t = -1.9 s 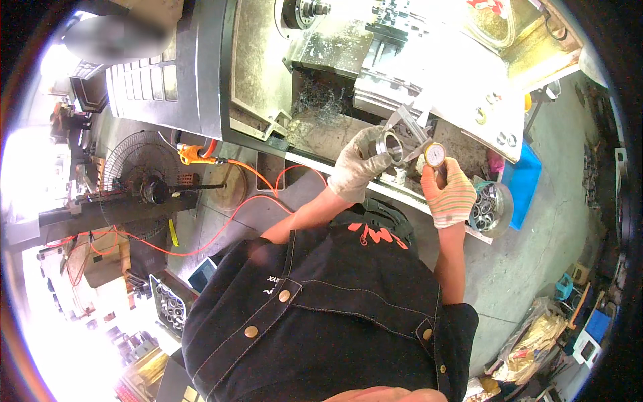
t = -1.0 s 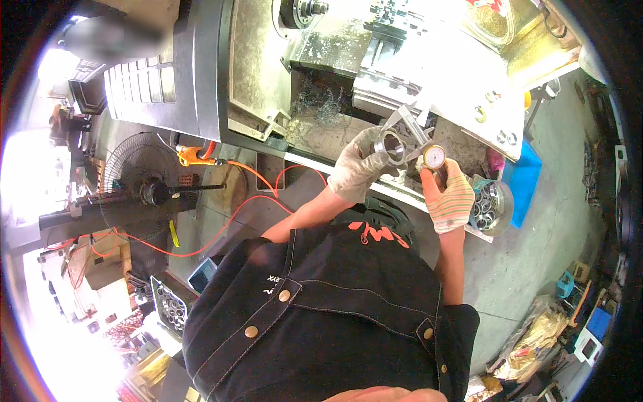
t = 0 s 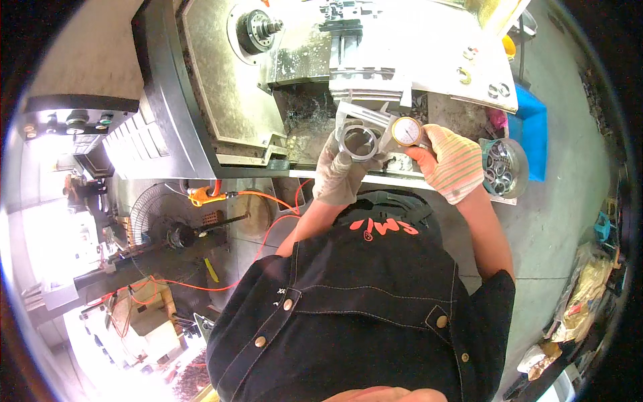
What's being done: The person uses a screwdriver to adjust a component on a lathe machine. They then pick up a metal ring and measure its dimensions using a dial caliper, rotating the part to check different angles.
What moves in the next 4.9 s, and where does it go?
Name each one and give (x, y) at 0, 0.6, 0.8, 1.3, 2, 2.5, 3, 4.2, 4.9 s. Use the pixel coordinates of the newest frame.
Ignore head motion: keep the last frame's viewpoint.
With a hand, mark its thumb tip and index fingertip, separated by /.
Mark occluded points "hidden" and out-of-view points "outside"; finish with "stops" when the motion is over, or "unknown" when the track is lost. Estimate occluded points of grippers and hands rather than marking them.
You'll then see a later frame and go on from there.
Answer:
silver metal ring: (359, 142) (360, 141) (360, 142) (355, 139) (365, 138) (360, 139) (362, 140) (381, 136) (373, 136)
dial caliper: (395, 127) (396, 124) (396, 124) (391, 118) (401, 119) (396, 120) (397, 121) (411, 125) (406, 127)
left hand: (344, 151)/(355, 124) (345, 154)/(356, 124) (344, 155)/(356, 124) (341, 153)/(351, 121) (356, 152)/(360, 124) (351, 152)/(356, 125) (353, 154)/(358, 122) (370, 153)/(375, 115) (368, 155)/(370, 116)

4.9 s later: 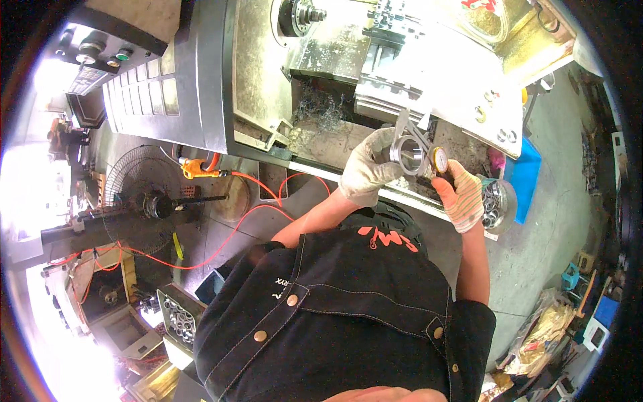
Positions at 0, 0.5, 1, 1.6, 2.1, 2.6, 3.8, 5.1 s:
silver metal ring: (407, 154) (411, 156) (394, 145) (391, 151) (409, 161) (414, 164) (387, 168) (378, 149)
dial caliper: (432, 152) (433, 151) (422, 142) (425, 146) (432, 149) (437, 151) (425, 154) (419, 136)
left hand: (402, 170)/(406, 134) (400, 170)/(407, 134) (377, 150)/(388, 124) (373, 159)/(387, 127) (401, 182)/(402, 133) (409, 185)/(411, 136) (373, 188)/(380, 140) (361, 169)/(375, 128)
right hand: (433, 178)/(441, 165) (434, 178)/(443, 167) (429, 171)/(444, 164) (434, 175)/(450, 164) (435, 177)/(448, 164) (438, 179)/(448, 163) (438, 184)/(454, 164) (438, 163)/(454, 149)

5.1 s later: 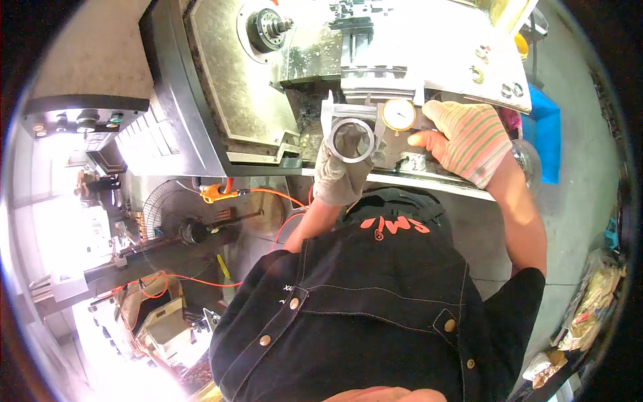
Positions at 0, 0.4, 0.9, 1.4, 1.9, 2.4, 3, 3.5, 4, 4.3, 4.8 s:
silver metal ring: (352, 140) (350, 139) (355, 146) (359, 154) (359, 152) (376, 156) (380, 149) (381, 148) (384, 149) stops
dial caliper: (390, 115) (387, 114) (392, 119) (396, 126) (396, 125) (408, 140) (414, 131) (414, 132) stops
left hand: (334, 164)/(347, 119) (332, 158)/(343, 121) (341, 170)/(347, 123) (345, 177)/(348, 129) (345, 175)/(347, 126) (362, 173)/(380, 126) (368, 164)/(380, 127) (366, 160)/(383, 126) (368, 159)/(385, 128) (370, 160)/(384, 125) (374, 162)/(390, 127)
right hand: (418, 137)/(433, 117) (412, 135)/(431, 121) (419, 146)/(434, 122) (420, 157)/(434, 124) (417, 154)/(433, 120) (414, 162)/(431, 158) (419, 152)/(431, 149) (419, 154)/(431, 151) (419, 155)/(432, 152) stops

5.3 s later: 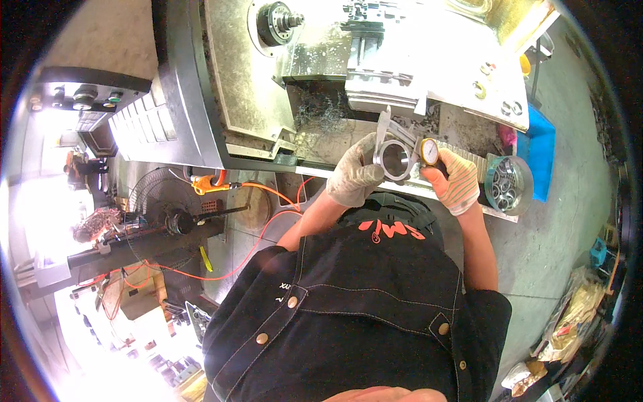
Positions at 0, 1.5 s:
silver metal ring: (394, 160) (377, 153)
dial caliper: (422, 146) (409, 135)
left hand: (381, 173)/(399, 134) (361, 164)/(381, 131)
right hand: (421, 171)/(435, 163) (422, 159)/(438, 148)

